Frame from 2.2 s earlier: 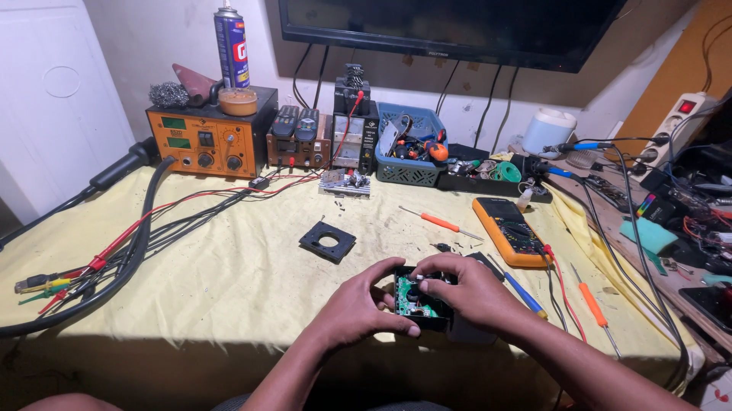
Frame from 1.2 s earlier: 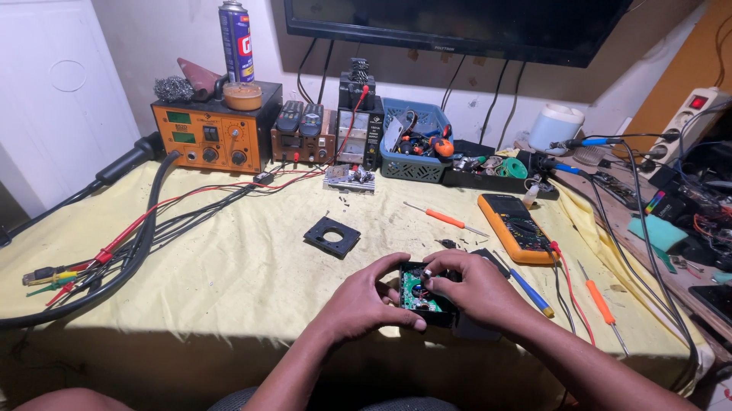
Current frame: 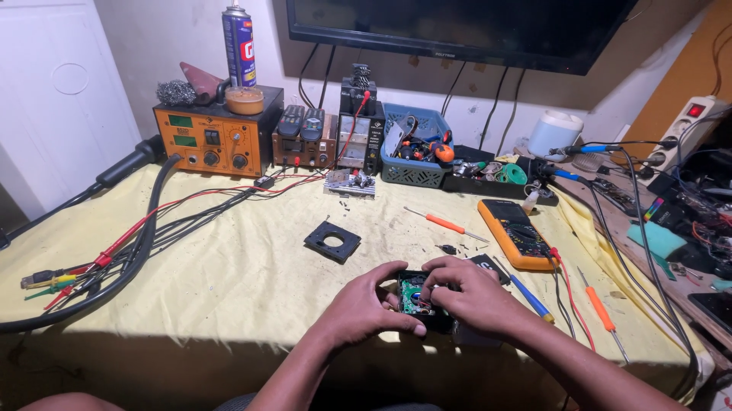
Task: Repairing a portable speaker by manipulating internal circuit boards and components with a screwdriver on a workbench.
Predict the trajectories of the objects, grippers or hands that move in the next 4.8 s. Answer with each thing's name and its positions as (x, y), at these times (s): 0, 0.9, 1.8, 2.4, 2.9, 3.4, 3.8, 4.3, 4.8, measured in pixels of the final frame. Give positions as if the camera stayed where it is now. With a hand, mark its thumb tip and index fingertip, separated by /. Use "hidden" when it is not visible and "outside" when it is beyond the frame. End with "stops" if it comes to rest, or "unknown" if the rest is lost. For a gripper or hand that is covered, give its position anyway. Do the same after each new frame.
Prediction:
right hand: (434, 291)/(423, 302) (411, 295)/(418, 305) (415, 285)/(427, 291) (419, 283)/(414, 292) (425, 274)/(419, 293) (422, 277)/(427, 274) (427, 269)/(428, 270) (440, 290)/(439, 292) (430, 310)/(431, 310)

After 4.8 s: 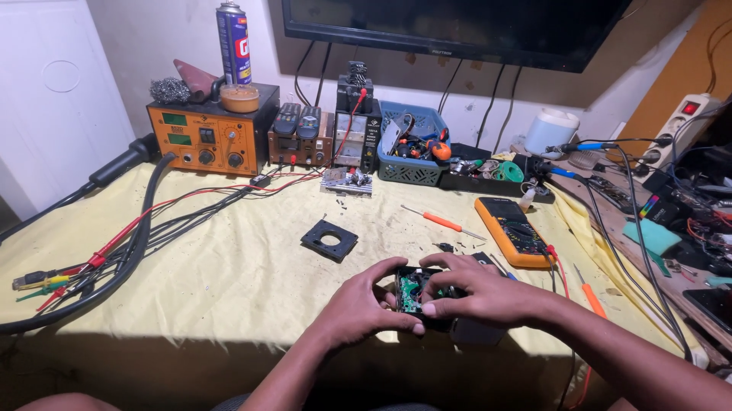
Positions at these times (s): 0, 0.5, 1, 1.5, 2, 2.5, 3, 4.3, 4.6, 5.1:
left hand: (423, 329)/(409, 261) (422, 325)/(408, 262) (421, 322)/(408, 265) (424, 323)/(409, 262) (426, 325)/(410, 265) (425, 325)/(409, 264) (426, 325)/(411, 266) (429, 310)/(404, 255) (439, 309)/(399, 254) (437, 316)/(404, 258)
right hand: (428, 308)/(429, 308) (419, 297)/(426, 302) (408, 294)/(425, 305) (414, 298)/(421, 306) (415, 302)/(420, 308) (417, 295)/(422, 304) (417, 298)/(423, 310) (423, 293)/(425, 312) stops

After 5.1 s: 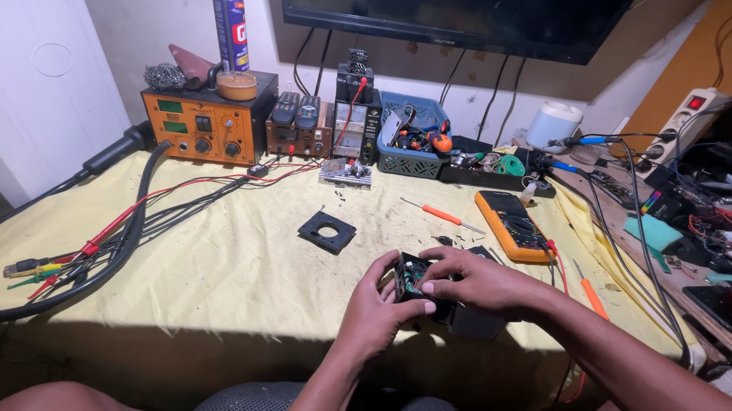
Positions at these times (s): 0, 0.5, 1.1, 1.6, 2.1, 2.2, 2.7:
left hand: (432, 308)/(400, 250) (432, 305)/(402, 247) (426, 301)/(401, 250) (414, 305)/(399, 252) stops
right hand: (424, 286)/(421, 298) (420, 281)/(424, 299) (418, 273)/(416, 288) (439, 251)/(434, 258) (510, 250)/(507, 253) (498, 237)/(494, 240) (482, 206)/(474, 205)

